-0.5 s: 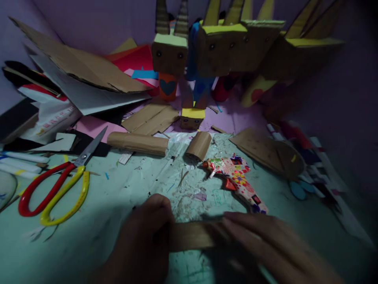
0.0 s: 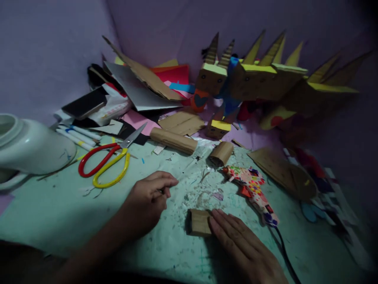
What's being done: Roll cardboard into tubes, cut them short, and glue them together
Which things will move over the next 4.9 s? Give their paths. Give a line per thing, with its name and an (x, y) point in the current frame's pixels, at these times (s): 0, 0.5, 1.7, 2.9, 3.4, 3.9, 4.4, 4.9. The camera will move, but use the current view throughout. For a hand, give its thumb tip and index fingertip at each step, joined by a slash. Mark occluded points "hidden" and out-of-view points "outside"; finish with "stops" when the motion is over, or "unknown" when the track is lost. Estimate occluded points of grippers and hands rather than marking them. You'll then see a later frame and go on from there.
cardboard piece with green and white printed inner side: (208, 224) hidden (223, 251) (207, 174) (232, 172) (200, 182) (203, 218) (191, 223)
left hand: (164, 195)/(180, 186) (162, 200)/(181, 188) (195, 248)/(210, 233) (173, 173)/(196, 168) (187, 167)/(188, 153) (199, 174)/(190, 182) (213, 188)/(197, 199) (217, 185)/(209, 195)

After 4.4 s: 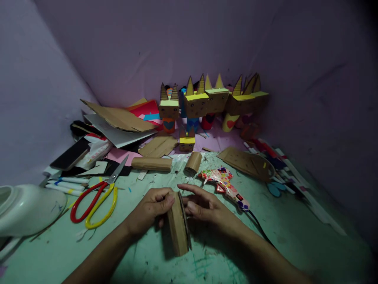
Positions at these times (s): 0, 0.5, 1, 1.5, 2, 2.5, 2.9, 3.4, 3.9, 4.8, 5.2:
cardboard piece with green and white printed inner side: (178, 223) (169, 230) (175, 192) (179, 177) (189, 186) (178, 214) (177, 230) (179, 236) (180, 233) (184, 249) (184, 249)
left hand: (179, 196)/(175, 210) (180, 192)/(182, 202) (169, 177)/(162, 185) (169, 184)/(168, 191) (173, 201)/(177, 211) (164, 183)/(165, 191) (182, 205)/(186, 200) (189, 210)/(188, 206) (185, 201)/(185, 201) (191, 220)/(181, 223) (193, 217)/(181, 222)
right hand: (188, 207)/(177, 190) (182, 211)/(182, 199) (198, 178)/(181, 184) (200, 185)/(201, 177) (201, 188)/(203, 190) (196, 207)/(197, 214) (188, 213)/(193, 224) (184, 219)/(193, 228) (186, 216)/(192, 227) (185, 235)/(194, 242) (186, 235)/(194, 242)

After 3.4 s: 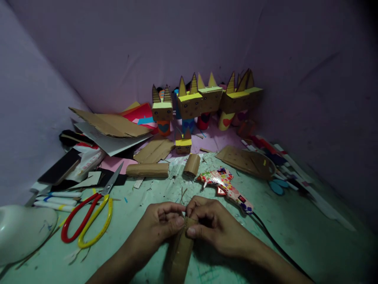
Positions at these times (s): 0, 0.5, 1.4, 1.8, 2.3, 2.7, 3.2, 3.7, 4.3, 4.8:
cardboard piece with green and white printed inner side: (180, 251) (181, 248) (186, 267) (187, 266) (185, 265) (179, 264) (177, 268) (181, 209) (180, 202) (183, 212)
left hand: (189, 220)/(188, 214) (184, 211)/(185, 209) (192, 232)/(182, 234) (193, 228)/(182, 233) (196, 229)/(182, 233) (193, 229)/(182, 229) (192, 233)/(187, 232) (167, 194)/(164, 191) (174, 210)/(179, 195) (177, 214)/(180, 202)
right hand: (184, 231)/(195, 240) (186, 228)/(193, 239) (187, 250)/(197, 256) (188, 249)/(197, 256) (186, 247)/(194, 254) (193, 232)/(191, 238) (191, 233)/(194, 239) (199, 197)/(198, 203) (197, 190)/(200, 197) (190, 219)/(190, 193)

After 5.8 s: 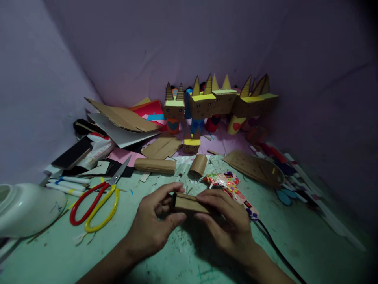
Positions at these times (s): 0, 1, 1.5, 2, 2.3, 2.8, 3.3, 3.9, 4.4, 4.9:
cardboard piece with green and white printed inner side: (193, 205) (184, 215) (180, 204) (171, 195) (184, 211) (183, 210) (180, 214) (181, 214) (182, 214) (179, 201)
short brown cardboard tube: (198, 166) (198, 166) (198, 166) (192, 164) (206, 213) (204, 213) (202, 214) (202, 213) (200, 213) (215, 151)
left hand: (184, 213)/(184, 187) (192, 223)/(193, 212) (183, 216)/(184, 208) (175, 207)/(176, 197) (187, 226)/(190, 216) (190, 224)/(191, 215) (189, 225)/(191, 212) (189, 224)/(192, 211) (192, 224)/(193, 213) (187, 214)/(182, 204)
right hand: (199, 214)/(196, 202) (190, 218)/(185, 211) (203, 170)/(207, 164) (190, 176)/(196, 154) (206, 228)/(203, 204) (206, 226)/(202, 206) (210, 226)/(204, 206) (210, 225)/(204, 204) (209, 230)/(201, 199) (223, 158)/(215, 146)

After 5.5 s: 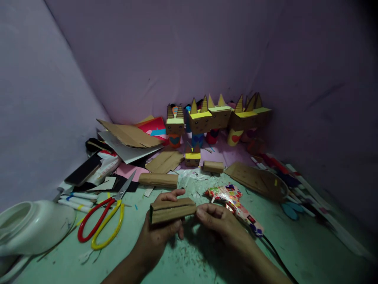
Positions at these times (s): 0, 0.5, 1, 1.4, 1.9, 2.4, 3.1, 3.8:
cardboard piece with green and white printed inner side: (173, 211) (197, 207) (193, 208) (191, 213) (180, 277) (187, 237) outside outside
left hand: (185, 220)/(176, 204) (175, 214)/(172, 196) (178, 210)/(166, 201) (180, 216)/(171, 205) (182, 244)/(186, 224) (188, 228)/(193, 216) outside outside
right hand: (196, 211)/(195, 218) (200, 206)/(199, 227) (194, 214)/(193, 223) (193, 218)/(190, 230) (188, 257)/(184, 221) (188, 247)/(193, 241) outside outside

